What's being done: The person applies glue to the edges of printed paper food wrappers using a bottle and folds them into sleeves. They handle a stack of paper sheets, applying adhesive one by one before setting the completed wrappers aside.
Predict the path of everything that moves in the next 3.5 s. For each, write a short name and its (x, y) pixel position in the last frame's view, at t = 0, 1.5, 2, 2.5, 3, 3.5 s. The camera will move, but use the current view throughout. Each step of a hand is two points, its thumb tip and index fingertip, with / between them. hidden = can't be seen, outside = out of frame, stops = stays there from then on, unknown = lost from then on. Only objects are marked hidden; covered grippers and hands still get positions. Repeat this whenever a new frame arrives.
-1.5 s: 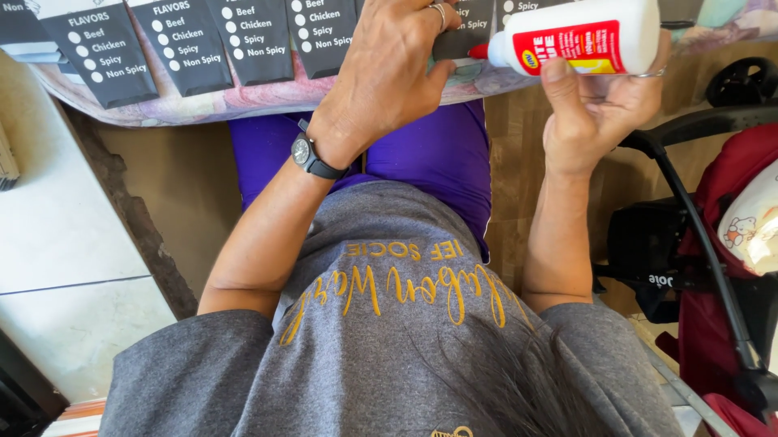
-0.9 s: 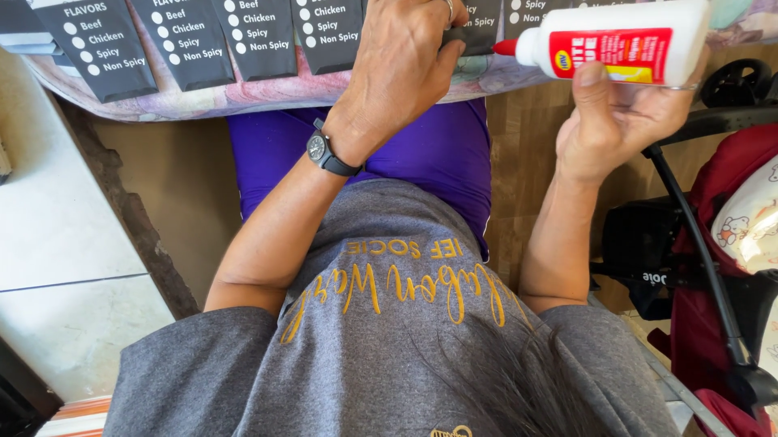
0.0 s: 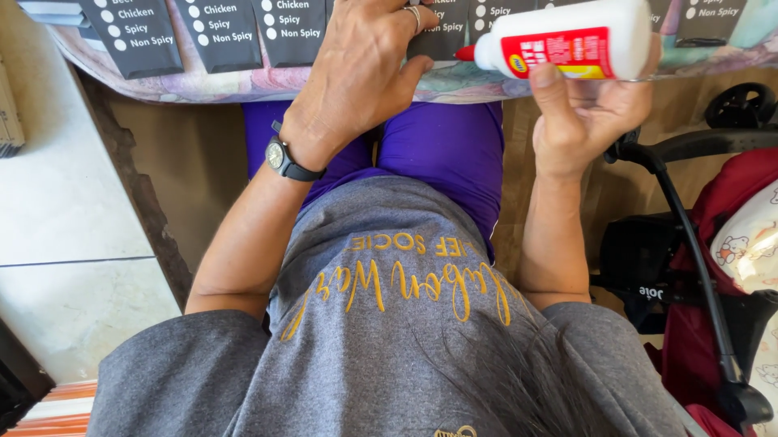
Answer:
white glue bottle with red nozzle: (563, 45) (528, 45) (408, 36) (436, 40) (493, 38) (334, 38)
left hand: (427, 60)/(431, 25) (355, 36)/(353, 26) (338, 72)/(348, 29) (332, 36)/(349, 30) (284, 35)/(302, 35) (268, 83)/(263, 31)
right hand: (545, 59)/(608, 26) (514, 68)/(605, 23) (399, 61)/(442, 20) (422, 61)/(472, 16) (476, 60)/(553, 4) (323, 59)/(354, 27)

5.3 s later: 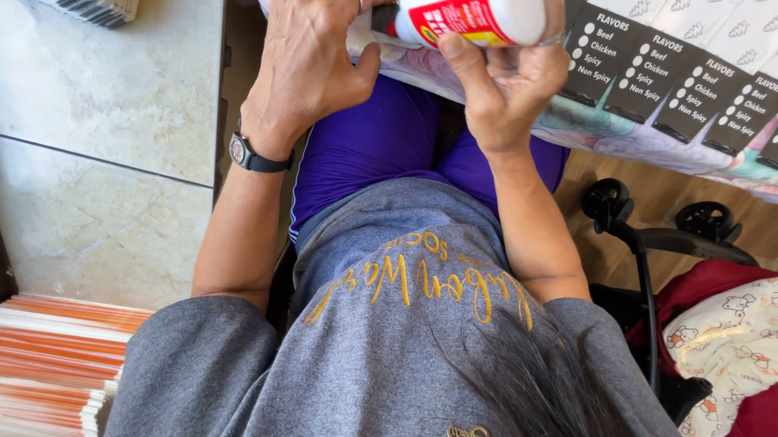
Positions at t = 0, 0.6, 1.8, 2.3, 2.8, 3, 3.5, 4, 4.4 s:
white glue bottle with red nozzle: (464, 16) (487, 24) outside outside outside outside outside outside outside
left hand: (373, 49)/(382, 5) (382, 24)/(367, 8) (305, 27)/(282, 15) (316, 11)/(280, 11) unknown
right hand: (450, 32)/outside (488, 46)/outside (365, 0)/outside outside (358, 1)/outside (458, 20)/outside outside outside outside

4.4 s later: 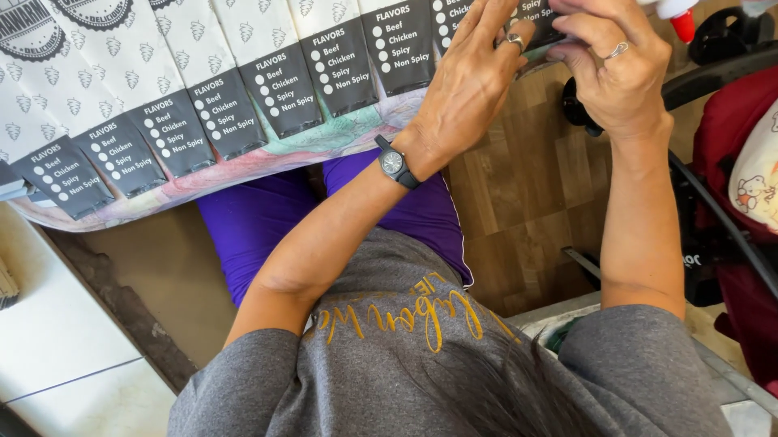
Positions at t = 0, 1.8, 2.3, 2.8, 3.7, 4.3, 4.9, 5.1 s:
black and white printed paper wrapper: (543, 17) (524, 24) (524, 22) (517, 24) hidden hidden hidden hidden
left hand: (510, 50)/(521, 42) (493, 35)/(491, 22) (485, 40)/(499, 24) unknown
right hand: (551, 24)/(560, 22) outside/(586, 42) outside/(582, 36) (552, 10)/(554, 8) (513, 40)/(501, 18) (481, 39)/(481, 54) (464, 27)/(498, 12) (485, 21)/(486, 23)

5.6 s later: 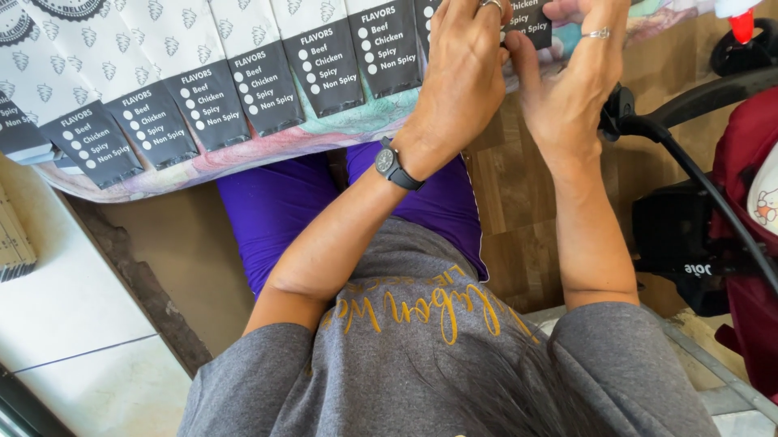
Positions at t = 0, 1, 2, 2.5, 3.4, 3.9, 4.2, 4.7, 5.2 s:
black and white printed paper wrapper: (427, 24) (455, 38) (460, 38) (458, 36) (480, 19) stops
left hand: (485, 58)/(502, 32) (440, 82)/(436, 88) (470, 56)/(434, 56) (424, 71)/(441, 54) (387, 100)/(383, 98) (375, 86)/(366, 92) (361, 98)/(354, 87) (371, 95)/(364, 74) (363, 98)/(380, 81)
right hand: (526, 15)/(560, 10) (489, 59)/(483, 68) (489, 40)/(487, 37) (470, 43)/(481, 34) (420, 79)/(420, 82) (416, 71)/(425, 74) (404, 60)/(414, 60) (424, 57)/(413, 56) (449, 60)/(406, 51)

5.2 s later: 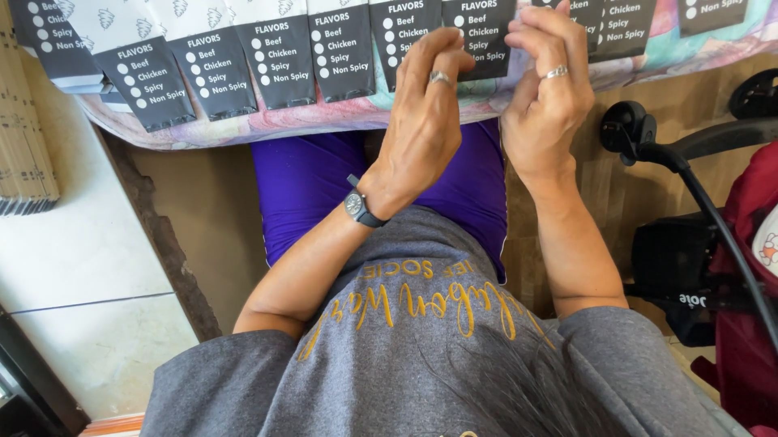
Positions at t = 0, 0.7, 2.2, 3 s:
black and white printed paper wrapper: (480, 34) (496, 15) stops
black and white printed paper wrapper: (401, 36) (409, 49) (405, 52) (432, 21)
left hand: (443, 81)/(465, 67) (402, 97)/(395, 91) (379, 90)/(385, 62) (330, 101)/(325, 79)
right hand: (548, 54)/(507, 38) (437, 82)/(436, 82) (430, 62)/(432, 50) (378, 83)/(371, 58)

